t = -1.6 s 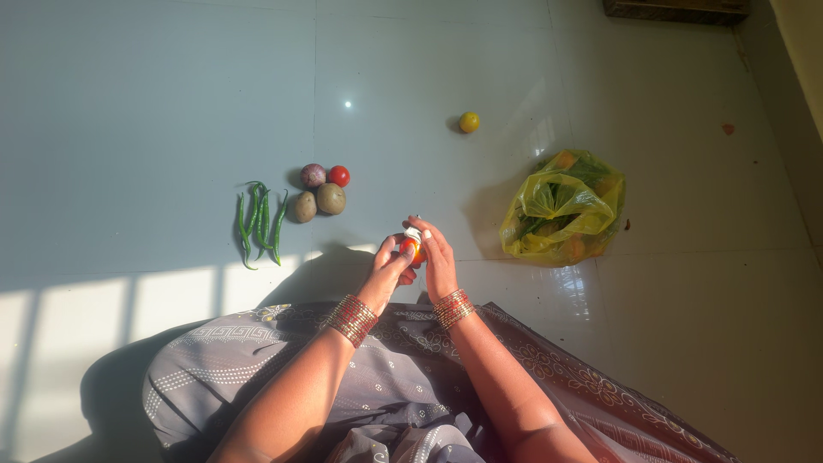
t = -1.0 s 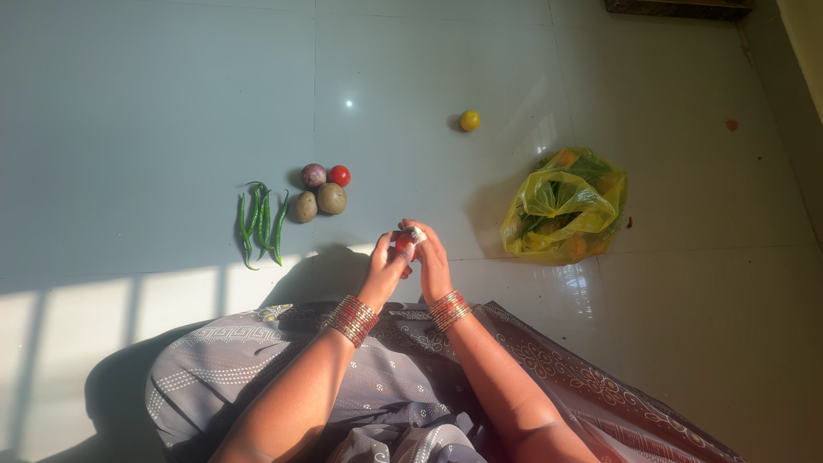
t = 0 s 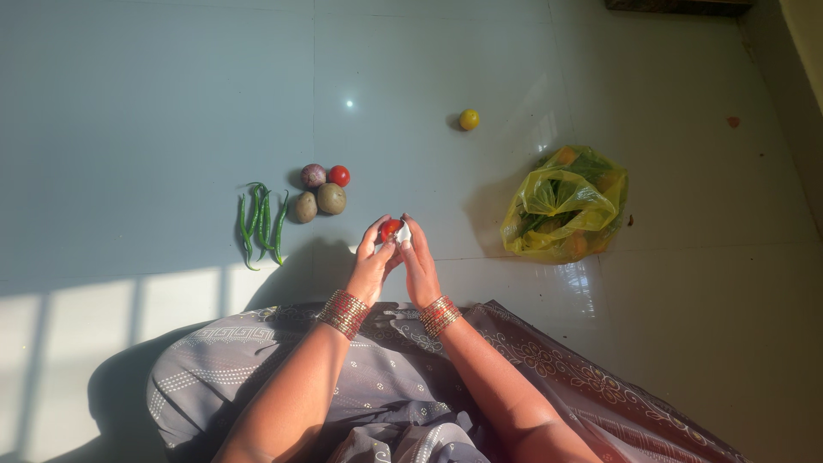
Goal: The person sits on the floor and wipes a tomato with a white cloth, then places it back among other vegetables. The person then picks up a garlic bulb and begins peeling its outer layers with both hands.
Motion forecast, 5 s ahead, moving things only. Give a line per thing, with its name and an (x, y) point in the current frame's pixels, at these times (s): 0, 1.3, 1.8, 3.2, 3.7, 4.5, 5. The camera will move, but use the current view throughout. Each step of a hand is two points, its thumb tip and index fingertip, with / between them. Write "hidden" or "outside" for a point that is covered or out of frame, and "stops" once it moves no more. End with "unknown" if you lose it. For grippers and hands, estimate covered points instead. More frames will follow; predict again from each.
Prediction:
red tomato: (390, 231) (398, 245) (408, 253) (407, 257) (405, 250) (411, 257) (399, 244)
left hand: (392, 238)/(389, 217) (393, 233)/(402, 229) (408, 244)/(413, 249) (401, 235)/(411, 262) (395, 234)/(407, 258) (408, 241)/(409, 259) (391, 230)/(397, 254)
right hand: (407, 243)/(407, 219) (414, 239)/(407, 219) (424, 235)/(410, 220) (425, 234)/(402, 227) (420, 235)/(398, 234) (425, 235)/(402, 229) (412, 242)/(400, 228)

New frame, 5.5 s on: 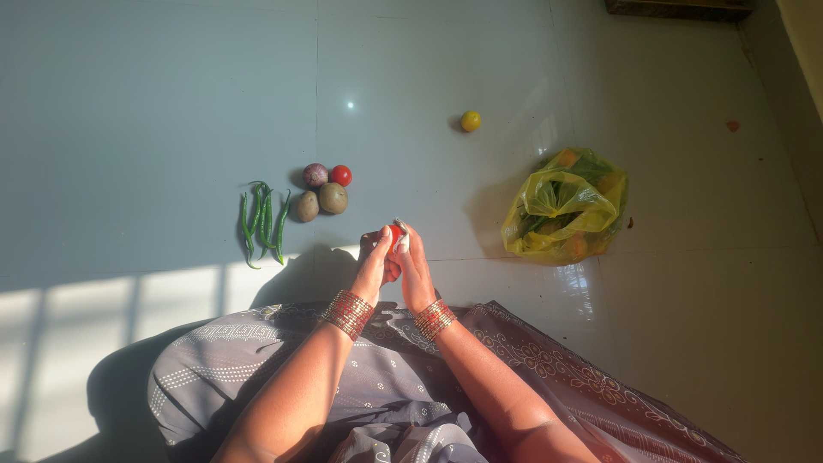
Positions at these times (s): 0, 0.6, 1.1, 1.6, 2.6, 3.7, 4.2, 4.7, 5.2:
red tomato: (395, 238) (395, 239) (407, 257) (400, 254) (400, 256) (401, 255) (392, 253) (396, 239) (408, 259)
left hand: (384, 228)/(388, 238) (383, 228)/(400, 242) (402, 234)/(407, 263) (394, 232)/(403, 253) (393, 232)/(403, 256) (395, 230)/(407, 257) (385, 229)/(401, 247) (396, 231)/(408, 252) (407, 240)/(414, 259)
right hand: (405, 243)/(401, 224) (403, 244)/(402, 227) (421, 236)/(401, 233) (418, 241)/(399, 226) (413, 241)/(402, 230) (417, 240)/(397, 243) (406, 246)/(399, 233) (413, 241)/(396, 235) (423, 237)/(401, 247)

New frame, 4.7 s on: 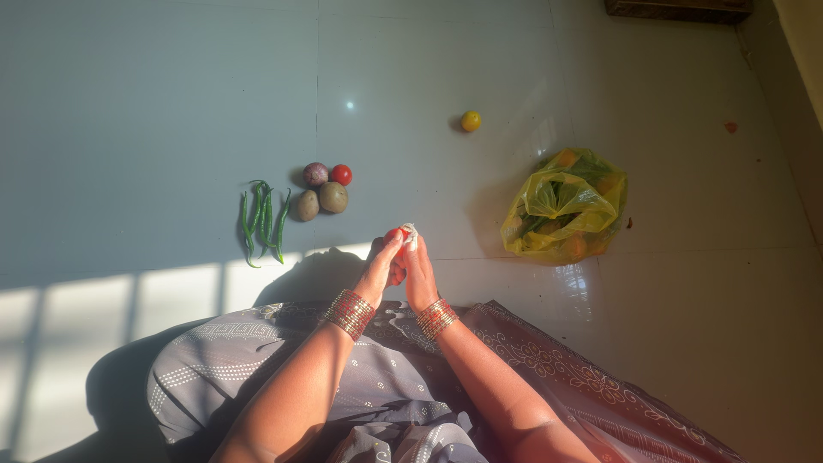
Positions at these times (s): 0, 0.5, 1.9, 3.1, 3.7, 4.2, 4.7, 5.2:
red tomato: (396, 239) (408, 259) (411, 259) (403, 253) (394, 255) (401, 252) (411, 256) (400, 254)
left hand: (397, 231)/(409, 252) (407, 240)/(414, 259) (410, 243)/(410, 253) (399, 235)/(401, 247) (390, 229)/(397, 243) (396, 233)/(404, 242) (412, 246)/(409, 245) (397, 236)/(403, 240)
right hand: (413, 241)/(397, 235) (423, 237)/(401, 247) (426, 235)/(405, 228) (417, 239)/(401, 230) (406, 245)/(405, 226) stops

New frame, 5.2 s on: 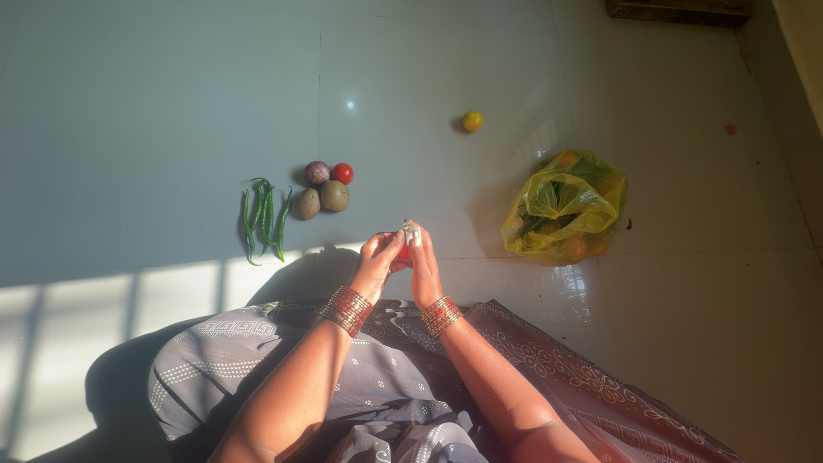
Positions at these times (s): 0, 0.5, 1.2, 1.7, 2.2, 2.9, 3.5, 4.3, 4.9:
red tomato: (401, 252) (397, 249) (413, 249) (395, 241) (386, 231) (368, 181) (360, 183) stops
small white cloth: (411, 231) (406, 235) (425, 237) hidden hidden (398, 256) (396, 257) hidden hidden
left hand: (398, 234)/(404, 239) (391, 233)/(395, 232) (402, 237)/(410, 239) (399, 239)/(395, 225) (390, 241)/(388, 218) (364, 195)/(366, 173) (374, 222)/(370, 188) (386, 258)/(377, 249) (389, 264)/(378, 257)
right hand: (418, 239)/(407, 224) (409, 243)/(405, 225) (426, 244)/(413, 238) (407, 267)/(406, 253) (403, 269)/(401, 255) (402, 268)/(402, 253) (400, 267)/(400, 253) (537, 222)/(542, 217) (576, 244)/(582, 240)

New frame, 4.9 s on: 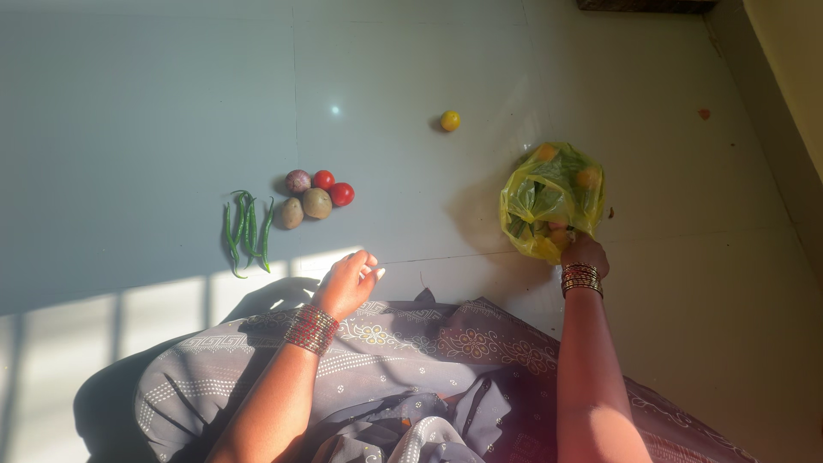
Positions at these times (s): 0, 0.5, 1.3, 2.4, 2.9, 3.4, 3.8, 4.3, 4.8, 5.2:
white garlic bulb: hidden hidden (494, 219) (372, 246) (388, 255) (393, 256) (383, 254) (382, 247) (392, 251) (384, 252)
left hand: (381, 273)/(369, 267) (381, 276)/(372, 269) (394, 274)/(387, 275) (364, 242)/(370, 243) (386, 252)/(390, 253) (388, 256)/(392, 253) (381, 254)/(385, 250) (385, 254)/(382, 240) (391, 259)/(390, 246) (387, 257)/(391, 250)
right hand: (569, 240)/(576, 235) (553, 222)/(563, 230) (480, 218)/(495, 210) (380, 261)/(378, 236) (398, 249)/(387, 240) (403, 248)/(391, 241) (396, 257)/(385, 244) (397, 253)/(388, 237) (405, 247)/(391, 238) (399, 261)/(390, 242)

